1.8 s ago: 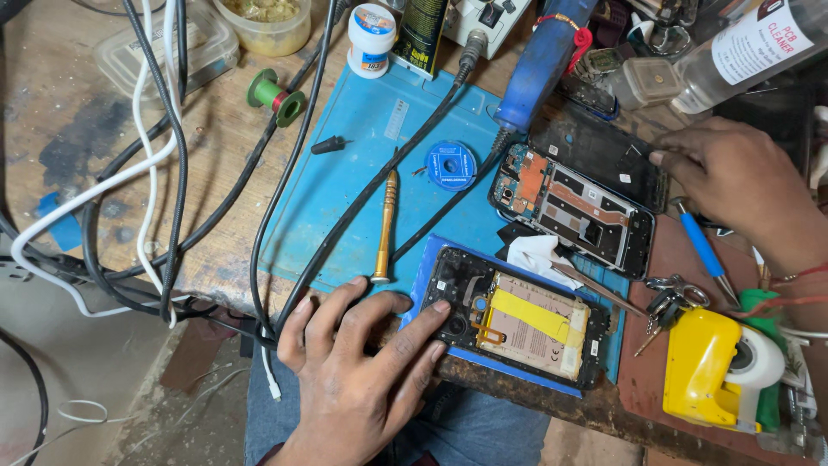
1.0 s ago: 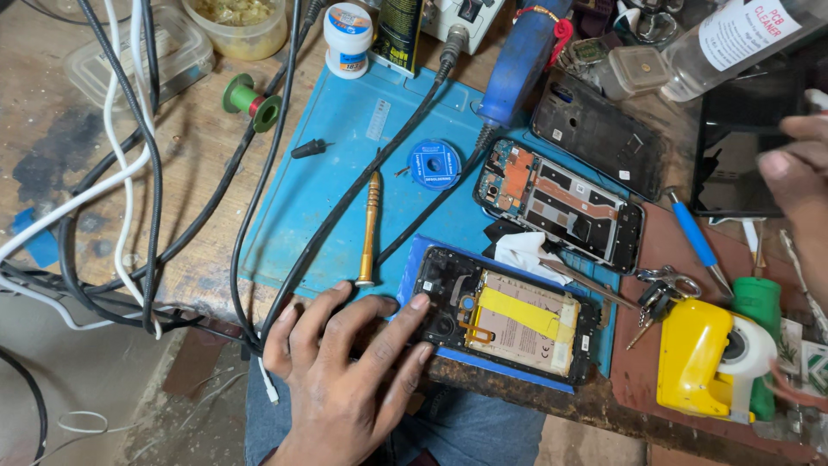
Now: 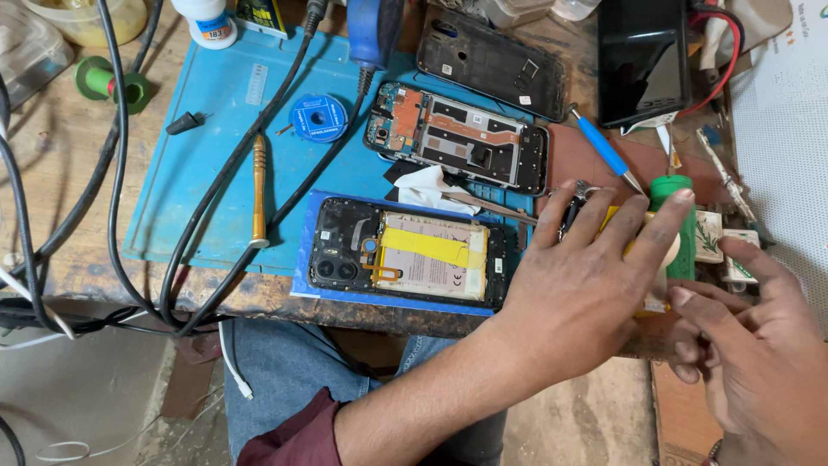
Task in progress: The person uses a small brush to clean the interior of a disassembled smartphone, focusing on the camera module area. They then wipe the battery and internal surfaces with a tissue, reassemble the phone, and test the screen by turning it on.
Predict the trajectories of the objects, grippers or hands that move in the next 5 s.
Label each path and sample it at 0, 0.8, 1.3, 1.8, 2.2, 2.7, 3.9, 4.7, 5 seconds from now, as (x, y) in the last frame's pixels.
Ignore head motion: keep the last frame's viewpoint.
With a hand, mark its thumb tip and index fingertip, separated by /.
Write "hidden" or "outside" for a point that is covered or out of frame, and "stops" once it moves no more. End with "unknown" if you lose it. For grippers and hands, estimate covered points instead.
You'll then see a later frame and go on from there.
piece of translucent tape: hidden hidden hidden (505, 282) (495, 269) (489, 262) (485, 250) (486, 259) (486, 259)
left hand: (652, 309)/(684, 184) (641, 329)/(644, 187) (667, 317)/(650, 189) (437, 329)/(447, 296) (468, 345)/(476, 292) (479, 344)/(485, 283) (498, 347)/(477, 245) (664, 317)/(666, 187) (666, 316)/(657, 196)
right hand: (690, 295)/(733, 257) (651, 336)/(705, 318) (647, 348)/(713, 324) (560, 325)/(599, 262) (546, 313)/(581, 244) (529, 301)/(583, 228) (519, 299)/(557, 231) (688, 300)/(725, 279) (687, 302)/(757, 265)

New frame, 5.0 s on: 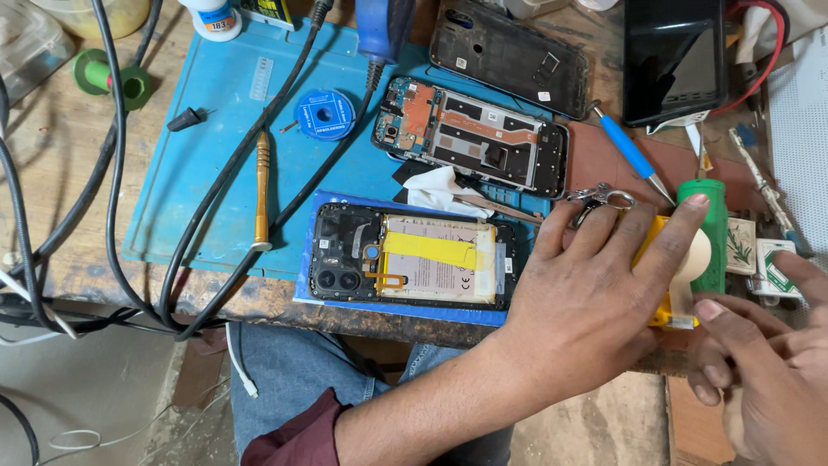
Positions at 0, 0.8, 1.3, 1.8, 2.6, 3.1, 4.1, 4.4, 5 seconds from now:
piece of translucent tape: hidden (685, 336) (670, 351) (648, 373) (486, 401) (460, 393) (385, 233) (381, 231) (371, 236)
left hand: (693, 333)/(689, 204) (666, 335)/(683, 193) (659, 314)/(686, 192) (605, 413)/(608, 382) (452, 427)/(442, 412) (434, 425)/(427, 404) (366, 310)/(340, 243) (384, 321)/(359, 225) (408, 322)/(385, 223)
right hand: (713, 315)/(792, 276) (712, 345)/(781, 317) (679, 367)/(754, 362) (730, 388)/(704, 344) (540, 401)/(608, 322) (512, 400)/(577, 305) (485, 209)/(466, 165) (486, 207)/(474, 168) (545, 263)/(597, 194)

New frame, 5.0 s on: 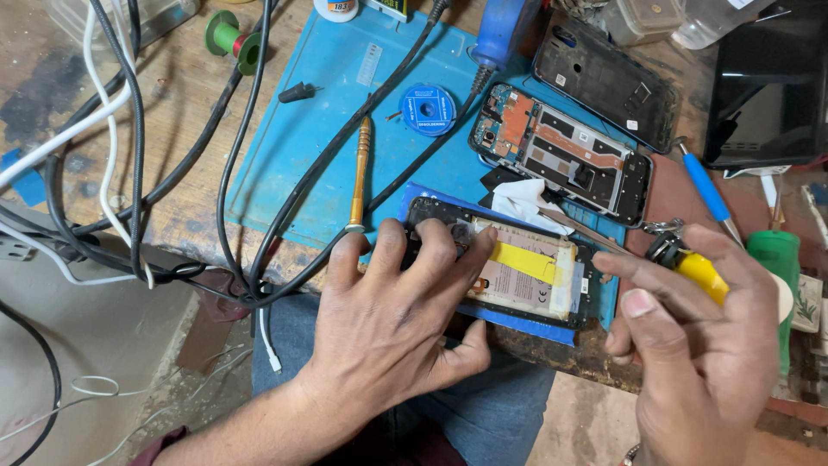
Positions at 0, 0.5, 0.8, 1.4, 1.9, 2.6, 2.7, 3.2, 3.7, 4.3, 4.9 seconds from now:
black smartphone with yellow battery tab: (498, 267) (498, 265) (501, 266) (498, 280) (506, 266) (606, 235) (590, 235) (404, 294) (405, 310) (400, 307) (419, 317)
dark phone back cover: (604, 83) (604, 83) (604, 83) (604, 83) (604, 83) (604, 83) (604, 83) (604, 83) (601, 83) (633, 83) (644, 195)
blue Quanix display box: (498, 318) (498, 318) (498, 318) (464, 211) (507, 165) (458, 209) stops
piece of translucent tape: (576, 286) (576, 286) (579, 300) (586, 325) (594, 358) (530, 370) (522, 371) (484, 378) (472, 399) (465, 390) (483, 403)
piece of translucent tape: (466, 236) (460, 235) (463, 236) (471, 244) (500, 215) (439, 227) (431, 228) (396, 235) (395, 249) (387, 244) (414, 258)
black SIM tray: (638, 97) (638, 97) (638, 97) (638, 97) (638, 97) (638, 97) (638, 97) (638, 97) (658, 97) (676, 96) (595, 288)
small white SIM card: (631, 124) (631, 124) (631, 124) (631, 124) (631, 124) (631, 124) (631, 124) (631, 124) (627, 124) (643, 132) (609, 188)
left hand: (480, 325)/(478, 225) (482, 328)/(462, 215) (479, 352)/(489, 246) (431, 397)/(417, 351) (505, 336)/(474, 237) (394, 343)/(359, 233) (420, 376)/(362, 242) (407, 311)/(415, 269) (402, 323)/(409, 279) (396, 316)/(405, 278) (420, 329)/(423, 285)
right hand: (636, 290)/(698, 231) (588, 312)/(642, 259) (522, 333)/(567, 253) (507, 348)/(575, 232) (500, 356)/(615, 238) (620, 310)/(668, 217) (593, 326)/(663, 222) (672, 187)/(693, 146) (661, 93)/(669, 74) (725, 94)/(728, 81) (706, 287)/(725, 255)

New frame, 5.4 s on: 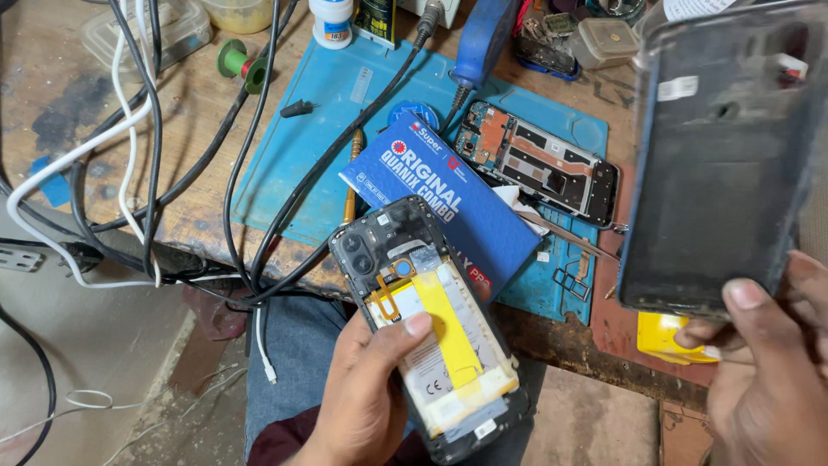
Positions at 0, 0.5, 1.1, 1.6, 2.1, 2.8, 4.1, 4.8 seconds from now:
black smartphone with yellow battery tab: (427, 330) (445, 330) (464, 326) (448, 310) (454, 306) (621, 363) (520, 273) (493, 261)
dark phone back cover: (718, 162) (679, 270) (482, 311) (459, 306) (476, 303) (637, 362) (527, 269) (496, 256)
left hand: (412, 317)/(448, 283) (386, 291)/(453, 252) (414, 299)/(421, 222) (391, 289)/(391, 212) (458, 345)/(415, 225) (575, 382)/(633, 330) (483, 289)/(486, 245) (430, 263)/(435, 215)
right hand: (726, 300)/(737, 267) (732, 336)/(649, 266) (500, 401)/(505, 311) (488, 400)/(497, 331) (504, 384)/(506, 343) (650, 382)/(671, 319) (566, 303)/(592, 262) (535, 286)/(547, 252)

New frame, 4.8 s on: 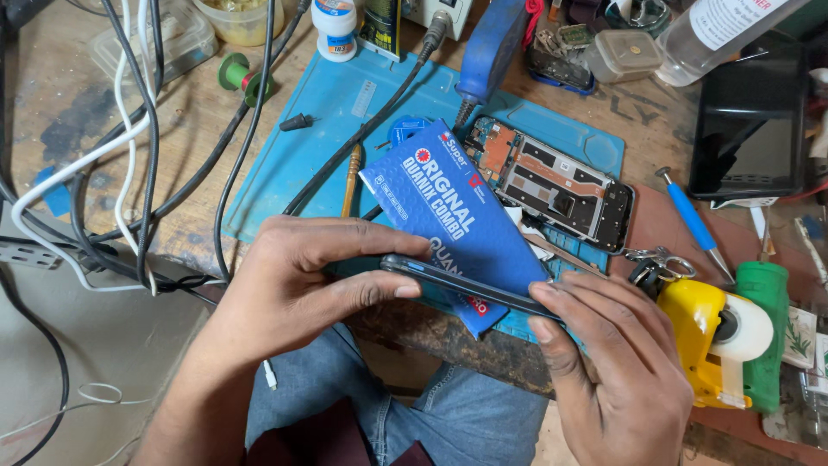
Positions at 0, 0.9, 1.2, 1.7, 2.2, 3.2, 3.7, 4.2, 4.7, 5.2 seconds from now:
black smartphone with yellow battery tab: (485, 290) (602, 341) (618, 386) (622, 366) (515, 323) (453, 307) (469, 314) (493, 308) (512, 299) (501, 308)
dark phone back cover: (489, 285) (604, 334) (622, 378) (626, 360) (518, 319) (455, 303) (471, 308) hidden hidden hidden
left hand: (417, 290)/(426, 239) (488, 375)/(510, 308) (541, 414)/(568, 344) (534, 398)/(550, 330) (488, 348)/(498, 304) (432, 329)/(446, 295) (430, 328)/(446, 297) (445, 342)/(438, 226) (472, 336)/(486, 256) (460, 347)/(478, 271)
right hand: (532, 317)/(545, 282) (652, 364)/(650, 316) (634, 399)/(672, 328) (719, 380)/(723, 324) (544, 338)/(562, 292) (479, 321)/(486, 289) (515, 336)/(528, 309) (562, 333)/(606, 288) (554, 342)/(585, 296) (532, 349)/(573, 298)

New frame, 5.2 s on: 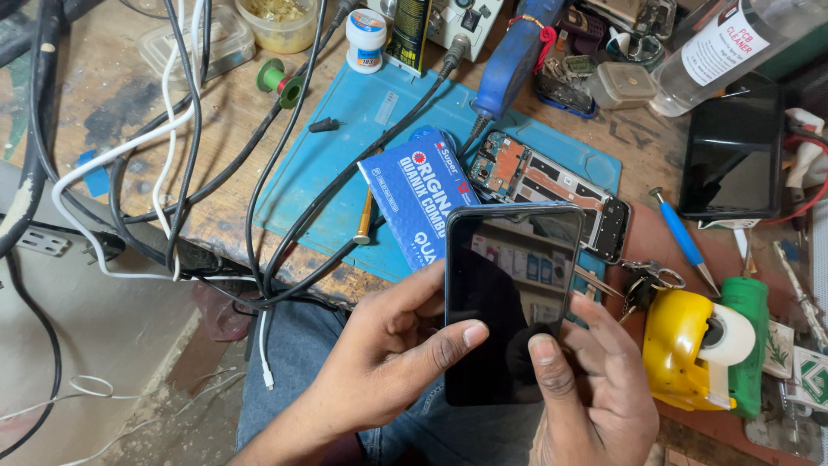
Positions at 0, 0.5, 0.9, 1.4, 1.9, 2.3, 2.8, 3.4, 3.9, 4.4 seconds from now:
black smartphone with yellow battery tab: (510, 304) (515, 387) (507, 385) (364, 338) (447, 355) (439, 360) (434, 353) (436, 332) (443, 342) (442, 348)
black SIM tray: hidden hidden (578, 306) (568, 310) (491, 402) (465, 383) (461, 375) (465, 370) (476, 380) (474, 390)
small white SIM card: hidden (548, 285) (548, 285) (548, 285) (548, 285) (548, 285) (548, 284) (501, 380) (485, 381) (482, 391)
left hand: (475, 334)/(491, 269) (480, 411)/(512, 352) (460, 403)/(491, 341) (339, 336)/(332, 253) (441, 439)/(445, 401) (434, 407)/(432, 400) (430, 398)/(428, 393) (434, 399)/(432, 385) (442, 412)/(437, 391) (434, 422)/(429, 399)
right hand: (536, 346)/(575, 300) (602, 321)/(613, 298) (611, 317)/(608, 294) (577, 325)/(591, 303) (518, 422)/(534, 369) (570, 298)/(584, 273) (559, 294)/(563, 278) (526, 402)/(530, 372) (507, 402)/(519, 368) (510, 408)/(517, 376)

